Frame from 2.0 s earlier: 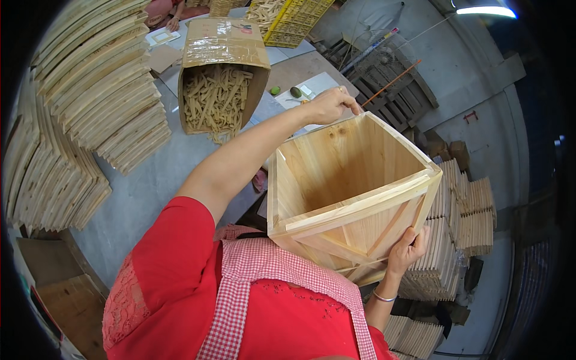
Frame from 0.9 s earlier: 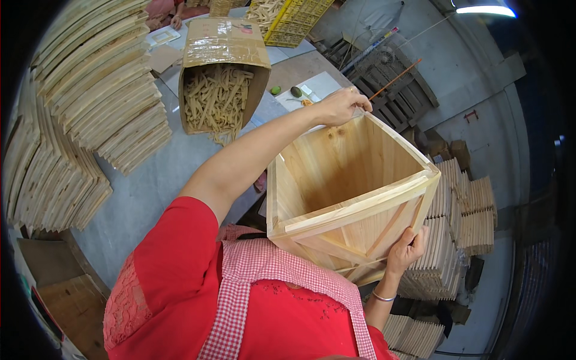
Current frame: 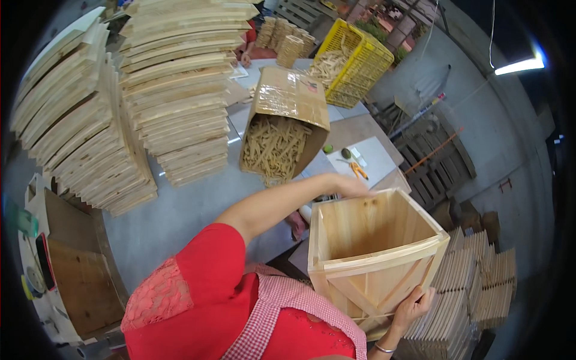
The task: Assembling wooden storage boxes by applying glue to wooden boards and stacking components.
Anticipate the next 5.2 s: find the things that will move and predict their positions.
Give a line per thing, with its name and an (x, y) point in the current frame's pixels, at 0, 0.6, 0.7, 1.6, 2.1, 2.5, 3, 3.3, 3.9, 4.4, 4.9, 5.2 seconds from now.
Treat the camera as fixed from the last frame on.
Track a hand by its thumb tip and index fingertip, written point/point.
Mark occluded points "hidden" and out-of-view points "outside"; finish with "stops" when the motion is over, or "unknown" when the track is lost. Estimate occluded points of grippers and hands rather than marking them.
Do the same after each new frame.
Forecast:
tapered wooden box: (376, 252) (291, 217) (250, 219) (200, 226) (200, 242) (201, 241) (198, 232) (201, 239) (196, 242) (195, 236) (195, 255) (198, 250)
left hand: (376, 195)/(367, 200) (246, 171)/(253, 181) (189, 183)/(206, 188) (131, 254)/(138, 250) (109, 209)/(115, 207) (110, 206)/(117, 211) (108, 201)/(115, 203) (113, 210)/(120, 210) (208, 175)/(189, 168) (211, 168)/(198, 149) (279, 288)/(289, 264) (278, 276)/(291, 256)
right hand: (421, 285)/(416, 292) (357, 204)/(350, 213) (322, 193)/(315, 199) (232, 174)/(224, 174) (219, 143)/(218, 150) (220, 140)/(227, 150) (220, 133)/(223, 143) (212, 144)/(221, 155) (209, 146)/(207, 155) (211, 138)/(210, 144) (286, 255)/(287, 250) (288, 245)/(286, 244)

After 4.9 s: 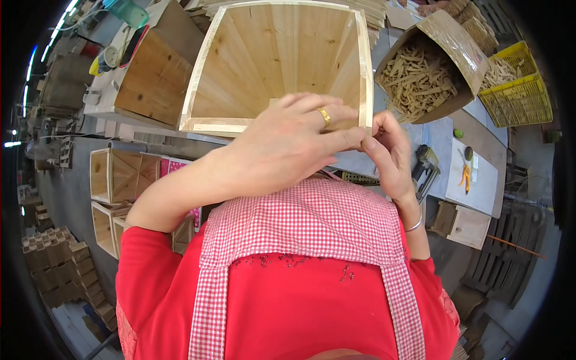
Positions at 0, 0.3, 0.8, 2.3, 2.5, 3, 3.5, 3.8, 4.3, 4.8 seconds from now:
tapered wooden box: (281, 72) (287, 71) (271, 105) (283, 73) (293, 75) (296, 70) (240, 89) (173, 147) (145, 196) (141, 175)
left hand: (330, 156)/(362, 135) (340, 147)/(371, 136) (222, 94)/(223, 68) (211, 23)/(226, 30) (232, 10)/(240, 19) (214, 51)/(230, 61) (170, 108)/(183, 98) (142, 179)/(143, 171) (149, 230)/(146, 230) (139, 208)/(141, 211)
right hand: (364, 140)/(369, 139) (375, 131)/(373, 133) (482, 66)/(472, 28) (286, 103)/(257, 77) (374, 42)/(370, 26) (398, 79)/(386, 75) (327, 65)/(324, 61) (221, 70)/(215, 70) (150, 156)/(142, 154) (147, 147)/(150, 142)

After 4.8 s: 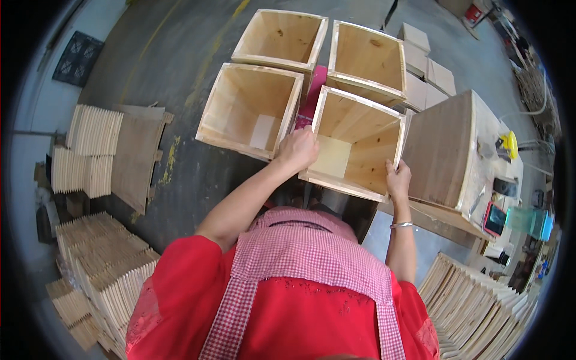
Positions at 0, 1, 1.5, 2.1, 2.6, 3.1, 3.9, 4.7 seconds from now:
tapered wooden box: (356, 146) (360, 136) (368, 141) (364, 137) (356, 143) (357, 147) (240, 61) outside
tapered wooden box: (250, 112) (257, 115) (266, 111) (266, 106) (264, 113) (261, 119) (156, 91) (149, 64)
tapered wooden box: (281, 41) (281, 41) (281, 41) (281, 41) (281, 41) (269, 42) (124, 72) (121, 86)
tapered wooden box: (367, 61) (367, 61) (367, 61) (367, 61) (370, 66) (372, 70) (305, 21) outside
left hand: (312, 141)/(306, 136) (265, 152)/(265, 151) (277, 150)/(277, 150) (271, 149)/(273, 149) (266, 92)/(269, 66) (259, 82)/(264, 77) (140, 89)/(138, 88) (136, 74)/(134, 80)
right hand: (387, 162)/(390, 163) (392, 152)/(393, 154) (396, 151)/(398, 153) (397, 150)/(409, 144) (355, 112)/(359, 97) (361, 113)/(365, 105) (272, 37)/(286, 36) outside

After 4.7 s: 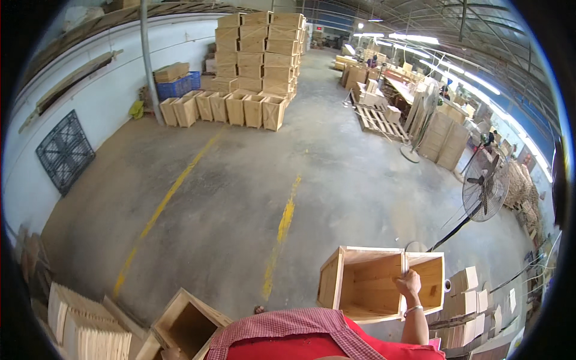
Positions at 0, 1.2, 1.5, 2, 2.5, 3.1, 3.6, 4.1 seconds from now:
tapered wooden box: (364, 283) (254, 146) (243, 135) (234, 123) (237, 121) (244, 127) (238, 112) (238, 112)
tapered wooden box: (193, 326) (160, 162) (171, 134) (187, 110) (200, 109) (213, 113) stops
tapered wooden box: (153, 349) (136, 174) (149, 151) (167, 123) (180, 105) (195, 108) stops
tapered wooden box: (425, 281) (282, 141) (267, 129) (255, 115) (252, 109) (257, 115) (251, 109) (251, 109)
left hand: (170, 330)/(165, 333) (159, 152)/(155, 155) (179, 119)/(176, 121) (211, 95)/(209, 96) (190, 110)/(187, 111) (204, 111)/(201, 112) (197, 112)/(195, 114) (192, 115)/(192, 117)
right hand: (397, 279)/(403, 278) (270, 142)/(276, 144) (256, 132)/(261, 135) (246, 121)/(251, 122) (246, 117)/(250, 119) (252, 122)/(256, 124) (228, 113)/(233, 114) (222, 116)/(223, 117)

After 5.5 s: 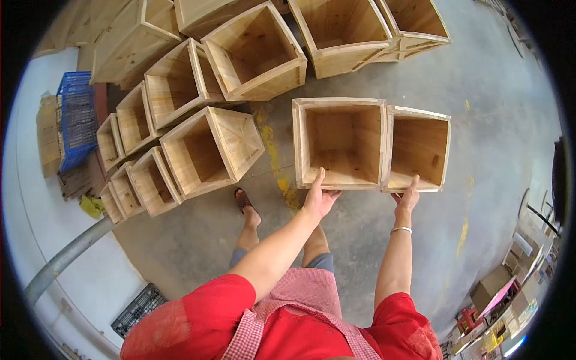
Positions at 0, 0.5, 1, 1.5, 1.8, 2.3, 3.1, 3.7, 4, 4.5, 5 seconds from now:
tapered wooden box: (340, 144) (300, 142) (284, 129) (279, 130) (290, 131) (290, 131) hidden hidden hidden hidden hidden
tapered wooden box: (417, 150) (400, 133) (371, 98) (374, 95) (375, 100) hidden hidden hidden hidden hidden hidden
left hand: (323, 170)/(329, 172) (291, 177)/(292, 174) (279, 166)/(281, 164) (269, 163)/(275, 165) (312, 207)/(310, 205) unknown
right hand: (416, 177)/(408, 182) (399, 165)/(399, 165) (374, 136)/(374, 143) (377, 133)/(381, 139) (403, 244)/(397, 247) (378, 327)/(374, 325) (420, 326)/(415, 323) (423, 342)/(420, 340) (426, 351)/(424, 349) (443, 352)/(442, 350) (456, 349)/(456, 347)

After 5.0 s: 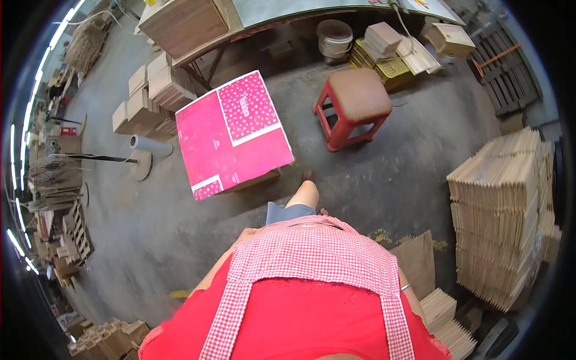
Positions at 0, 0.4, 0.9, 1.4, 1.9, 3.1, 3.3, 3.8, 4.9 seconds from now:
red plastic stool: (353, 106) (353, 106) (361, 107) (348, 128) hidden hidden hidden hidden hidden
pink rag: hidden (373, 2) (373, 2) (373, 2) (373, 2) (292, 8) outside outside outside
left hand: (272, 227)/(275, 229) (273, 167)/(276, 175) (250, 102)/(245, 101) (299, 31)/(306, 24) (302, 22)/(308, 21) (284, 11)/(275, 7) (285, 13)/(276, 11) (288, 15)/(281, 13) (286, 10)/(278, 8)
right hand: (362, 250)/(356, 247) (376, 167)/(368, 170) (359, 73)/(365, 74) (347, 89)/(353, 94) (335, 72)/(337, 75) (294, 17)/(291, 15) (321, 1)/outside outside unknown

